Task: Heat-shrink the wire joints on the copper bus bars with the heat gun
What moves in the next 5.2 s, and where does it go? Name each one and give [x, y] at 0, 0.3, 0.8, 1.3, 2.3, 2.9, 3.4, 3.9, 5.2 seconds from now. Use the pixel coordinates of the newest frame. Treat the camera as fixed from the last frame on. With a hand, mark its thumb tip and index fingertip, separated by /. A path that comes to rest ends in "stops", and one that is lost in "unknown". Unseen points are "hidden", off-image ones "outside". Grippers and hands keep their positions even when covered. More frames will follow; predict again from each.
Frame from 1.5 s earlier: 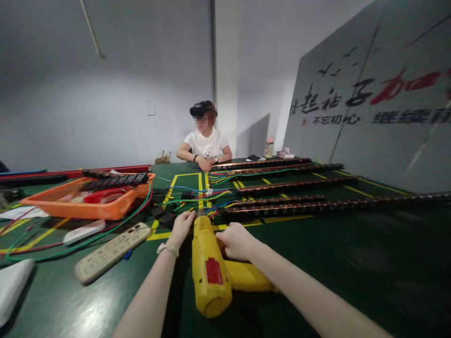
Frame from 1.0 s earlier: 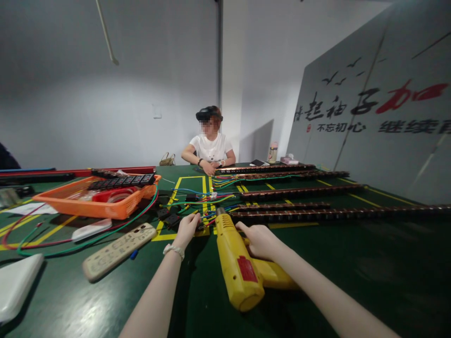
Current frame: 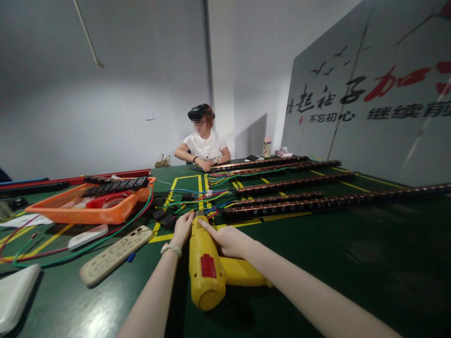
yellow heat gun: [210, 263] [219, 263] [223, 263] [214, 264] [214, 269] [211, 269] [232, 264] [234, 266] [217, 265]
long copper bus bar with wires: [331, 202] [325, 203] [325, 204] [321, 204] [321, 204] [324, 203] [324, 204] [325, 204] [322, 203]
right hand: [219, 246]/[200, 219] [227, 243]/[207, 219] [232, 242]/[210, 218] [223, 244]/[203, 220] [222, 248]/[202, 223] [219, 250]/[200, 223] [240, 244]/[217, 219] [241, 244]/[218, 219] [228, 245]/[207, 220]

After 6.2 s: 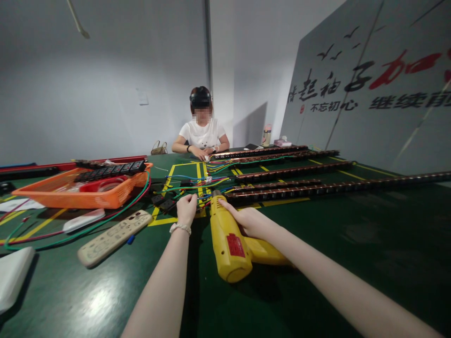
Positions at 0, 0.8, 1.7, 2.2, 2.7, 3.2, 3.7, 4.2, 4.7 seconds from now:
yellow heat gun: [233, 242] [216, 248] [236, 241] [231, 241] [214, 247] [236, 242] [224, 245] [213, 248] [222, 247]
right hand: [241, 224]/[222, 199] [226, 229]/[205, 205] [244, 222]/[221, 200] [239, 223]/[218, 201] [224, 229]/[203, 205] [244, 223]/[221, 201] [233, 226]/[212, 204] [222, 229]/[202, 204] [232, 228]/[211, 205]

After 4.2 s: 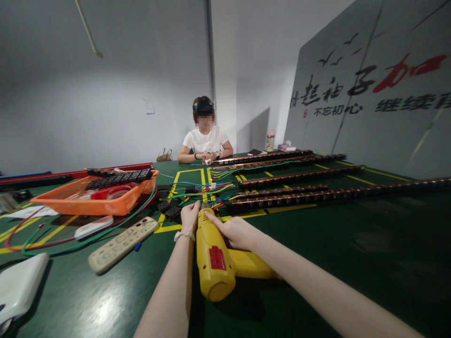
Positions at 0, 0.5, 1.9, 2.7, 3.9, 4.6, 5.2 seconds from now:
yellow heat gun: [217, 256] [227, 256] [218, 257] [238, 252] [230, 253] [238, 251] [219, 254]
right hand: [226, 236]/[206, 212] [236, 236]/[215, 212] [229, 238]/[209, 213] [246, 232]/[224, 209] [239, 235]/[218, 212] [243, 232]/[240, 231] [227, 237]/[225, 233]

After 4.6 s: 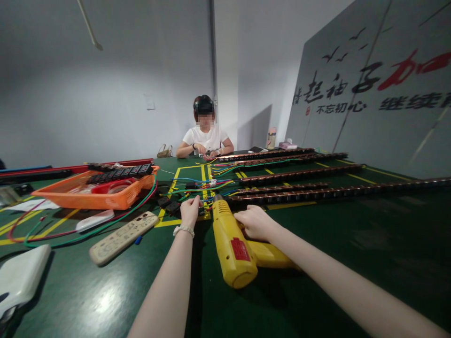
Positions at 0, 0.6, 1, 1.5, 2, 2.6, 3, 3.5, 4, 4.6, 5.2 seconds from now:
yellow heat gun: [237, 246] [219, 249] [226, 247] [240, 242] [220, 248] [234, 244] [246, 246] [270, 277] [266, 293] [264, 289] [269, 282]
long copper bus bar with wires: [335, 192] [338, 191] [338, 190] [334, 192] [338, 191] [333, 191] [332, 191] [337, 190] [352, 191] stops
left hand: [199, 196]/[202, 205] [200, 197]/[201, 204] [200, 197]/[201, 206] [200, 196]/[202, 206] [201, 197]/[202, 206] [202, 197]/[201, 207] [201, 197]/[201, 207] [200, 198]/[200, 206] [213, 200]/[213, 200] [212, 219]/[216, 214] [240, 194]/[237, 189]
right hand: [243, 227]/[240, 226] [226, 232]/[225, 228] [234, 230]/[231, 227] [246, 224]/[244, 223] [227, 231]/[228, 229] [240, 228]/[239, 226] [253, 228]/[250, 229] [268, 249]/[265, 251] [263, 262]/[257, 256] [262, 262]/[256, 257] [263, 269]/[260, 245]

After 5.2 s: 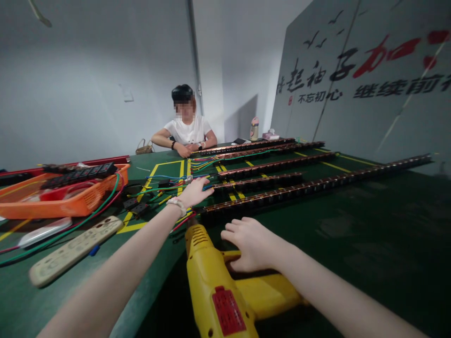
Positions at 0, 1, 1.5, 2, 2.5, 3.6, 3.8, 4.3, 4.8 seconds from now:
yellow heat gun: [222, 291] [222, 291] [222, 291] [222, 291] [222, 291] [220, 289] [219, 289] [219, 289] [228, 272]
short copper bus bar with wires: [257, 183] [252, 179] [265, 181] [255, 191] [252, 199] [249, 193] [246, 196] [253, 200] [256, 199]
left hand: [213, 189]/[211, 184] [231, 193]/[219, 180] [236, 192]/[231, 180] [213, 200]/[209, 188] [203, 212]/[201, 202] [200, 193]/[199, 178] [196, 206]/[192, 202] [208, 207]/[205, 205] [173, 222]/[179, 213]
right hand: [227, 267]/[227, 242] [250, 213]/[263, 197] [266, 193]/[269, 191] [258, 200]/[253, 195] [233, 235]/[230, 235] [213, 247]/[214, 258] [213, 245]/[215, 259] [211, 242]/[217, 258] [216, 230]/[226, 251]

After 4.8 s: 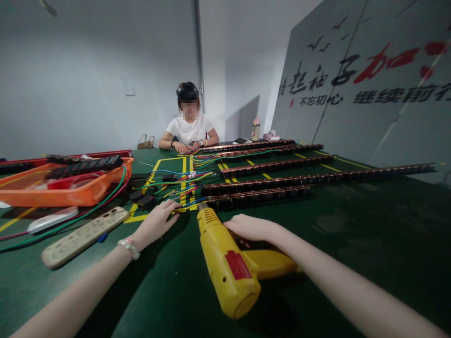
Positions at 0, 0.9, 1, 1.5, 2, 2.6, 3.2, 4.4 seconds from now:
left hand: [179, 215]/[184, 207] [175, 214]/[178, 213] [176, 215]/[177, 214] [175, 215]/[177, 212] [173, 214]/[175, 207] [170, 210]/[171, 215] [164, 210]/[168, 210] [162, 213]/[168, 211]
right hand: [221, 223]/[229, 243] [216, 214]/[223, 231] [216, 215]/[222, 232] [218, 215]/[224, 234] [226, 225]/[227, 233] [225, 221]/[226, 231] [216, 212]/[225, 234] [212, 216]/[225, 240]

